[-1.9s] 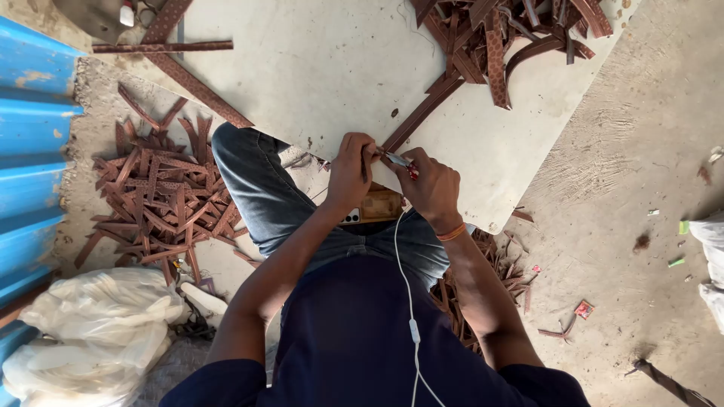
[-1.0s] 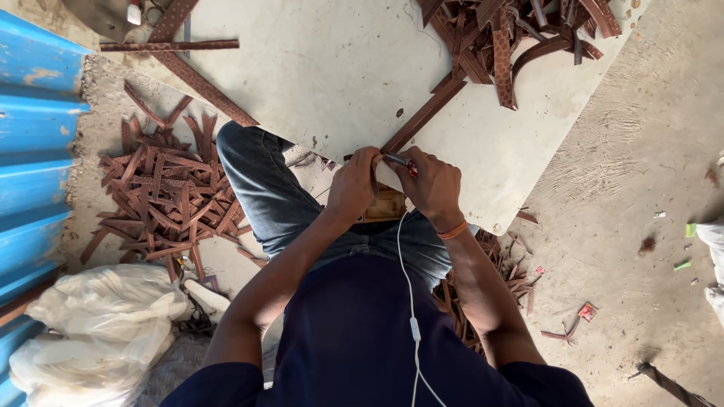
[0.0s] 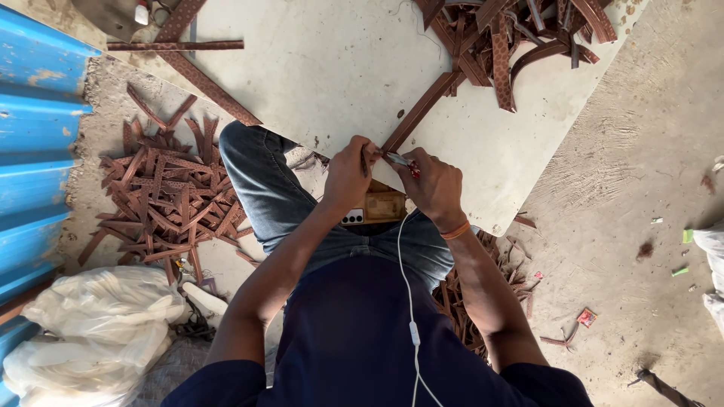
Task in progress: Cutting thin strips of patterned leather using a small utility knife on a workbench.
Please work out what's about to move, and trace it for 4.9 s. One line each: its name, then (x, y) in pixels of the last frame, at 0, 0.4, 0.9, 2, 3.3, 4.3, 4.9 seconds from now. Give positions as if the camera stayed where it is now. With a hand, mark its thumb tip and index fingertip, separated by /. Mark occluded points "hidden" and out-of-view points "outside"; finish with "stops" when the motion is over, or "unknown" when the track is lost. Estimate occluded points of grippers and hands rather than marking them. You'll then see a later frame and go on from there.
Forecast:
small red-handled cutter: (403, 163) (397, 158) (396, 159) (400, 158) (400, 161) (383, 185) (426, 176)
V-shaped brown leather strap: (405, 127) (401, 126) (401, 126) (399, 123) (398, 125) (361, 142) (164, 234)
left hand: (373, 149)/(369, 148) (374, 154)/(371, 151) (371, 150)/(367, 149) (368, 147)/(369, 148) (363, 147)/(369, 146) (298, 167)/(302, 162) (370, 195)/(370, 194)
right hand: (395, 163)/(407, 159) (390, 157)/(401, 157) (390, 161)/(402, 161) (393, 159)/(403, 156) (390, 161)/(401, 158) (385, 198)/(388, 182) (370, 183)/(369, 153)

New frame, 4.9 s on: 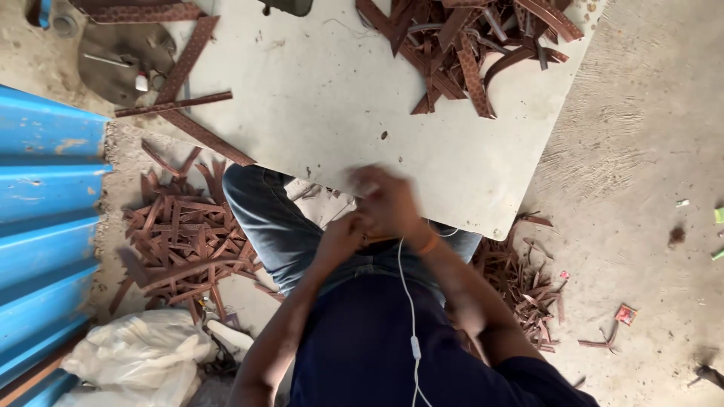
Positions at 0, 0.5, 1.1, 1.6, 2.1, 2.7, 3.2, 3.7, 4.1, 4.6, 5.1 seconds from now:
small red-handled cutter: (413, 191) (446, 180) (442, 179) (482, 177) (421, 166) (411, 178) (398, 173) (398, 172) (399, 174) (398, 173) (391, 172)
V-shaped brown leather strap: hidden (443, 55) (436, 63) (368, 158) (383, 136) (390, 139) stops
left hand: (364, 215)/(366, 215) (439, 67)/(433, 87) (430, 77)/(428, 91) (359, 194)/(357, 195) (374, 172)/(369, 161) (377, 164)/(377, 162) stops
right hand: (357, 205)/(351, 177) (435, 171)/(435, 172) (433, 169)/(432, 170) (472, 165)/(462, 166) (416, 164)/(418, 149) (396, 178)/(404, 159) (394, 174)/(393, 165) (399, 175)/(396, 164) (397, 174)/(395, 166) (397, 172)/(396, 164) (390, 175)/(393, 165)

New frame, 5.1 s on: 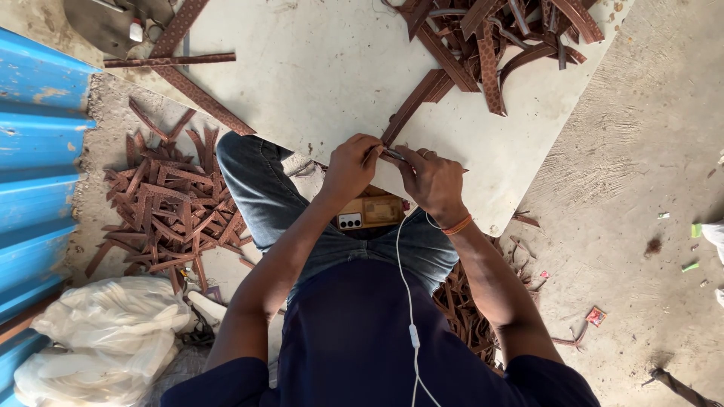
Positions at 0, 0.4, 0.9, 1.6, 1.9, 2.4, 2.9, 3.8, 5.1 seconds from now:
thin brown leather strip: hidden (348, 159) hidden hidden hidden hidden (353, 160) (354, 144) (342, 160)
left hand: (380, 148)/(380, 144) (382, 165)/(384, 155) (376, 148)/(379, 142) (379, 151)/(380, 143) (380, 159)/(382, 151) (378, 156)/(381, 149) (379, 177)/(385, 156) (368, 140)/(378, 145) (368, 161)/(370, 152)

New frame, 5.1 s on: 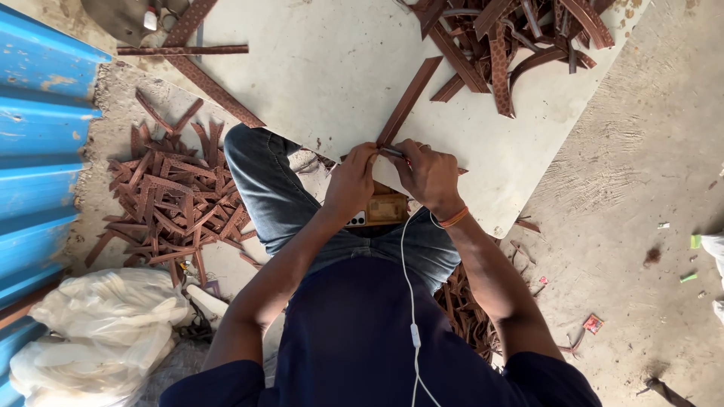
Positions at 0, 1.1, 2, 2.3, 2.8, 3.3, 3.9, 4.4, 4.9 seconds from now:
small red-handled cutter: (394, 153) (392, 157) (389, 155) (392, 156) (391, 155) (425, 176) (423, 131) (539, 94) (530, 73)
V-shaped brown leather strap: (396, 120) (395, 125) (397, 125) (397, 125) (399, 126) (443, 150) (136, 200) hidden hidden
thin brown leather strip: (346, 157) (344, 153) (342, 145) (348, 162) (347, 164) (275, 129) hidden hidden hidden
left hand: (372, 159)/(374, 150) (358, 146)/(363, 144) (358, 145)/(365, 146) (361, 154)/(368, 152) (361, 156)/(368, 154) (272, 145)/(288, 146) (347, 200)/(345, 198) unknown
right hand: (391, 154)/(400, 152) (389, 159)/(400, 153) (386, 157)/(395, 154) (386, 157)/(396, 152) (389, 159)/(397, 157) (415, 181)/(424, 179) (410, 126)/(412, 113) (516, 90)/(518, 86) (519, 71)/(517, 70)

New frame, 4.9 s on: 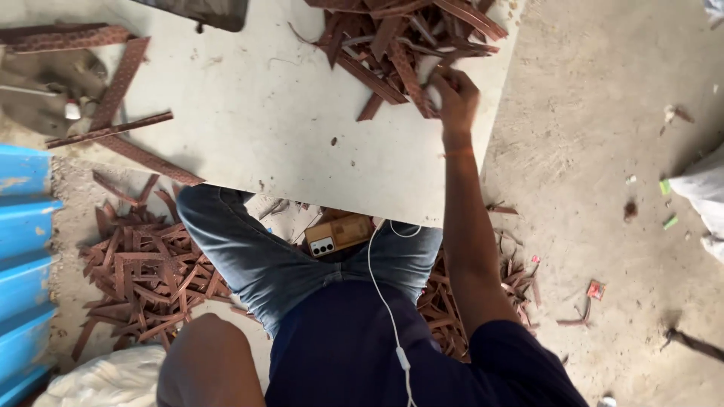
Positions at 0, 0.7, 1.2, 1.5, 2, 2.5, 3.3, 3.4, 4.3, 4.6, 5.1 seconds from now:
small red-handled cutter: (446, 72) (403, 150) (385, 167) (379, 177) (376, 181) (364, 180) stops
left hand: outside (338, 170)/(341, 173) (350, 179)/(343, 161) (353, 177)/(345, 164) (358, 178)/(342, 168) (340, 164)/(332, 169) (343, 165)/(338, 169) (340, 165)/(337, 167) (342, 169)/(337, 168) (343, 184)/(338, 173) (338, 172)/(337, 173)
right hand: (434, 73)/(434, 72) (391, 152)/(391, 138) (386, 170)/(384, 153) (364, 179)/(364, 176) (356, 184)/(355, 183) (357, 181)/(359, 167) (352, 175)/(355, 171) (355, 175)/(355, 171) (357, 175)/(358, 166) (351, 174)/(354, 167) (355, 180)/(356, 170)

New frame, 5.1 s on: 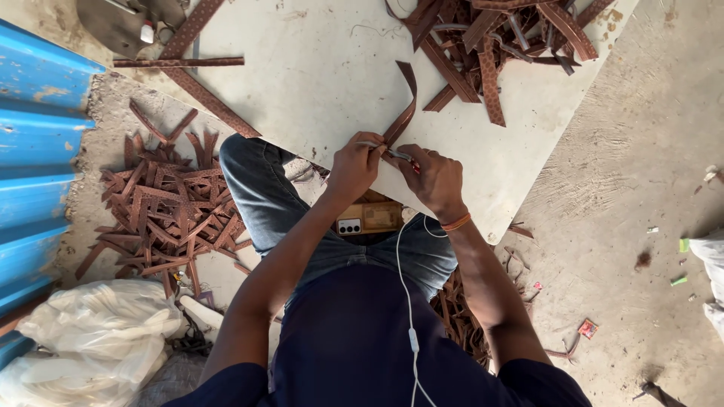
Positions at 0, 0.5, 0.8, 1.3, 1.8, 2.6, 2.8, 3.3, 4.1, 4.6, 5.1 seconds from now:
left hand: (382, 147)/(381, 147) (381, 146)/(379, 148) (381, 146)/(379, 147) (379, 147)/(378, 146) (378, 150)/(378, 148) (376, 148)/(372, 149) (378, 149)/(373, 145) (370, 148)/(371, 149) (370, 144)/(369, 143) (370, 141)/(368, 143) (364, 134)/(368, 139)

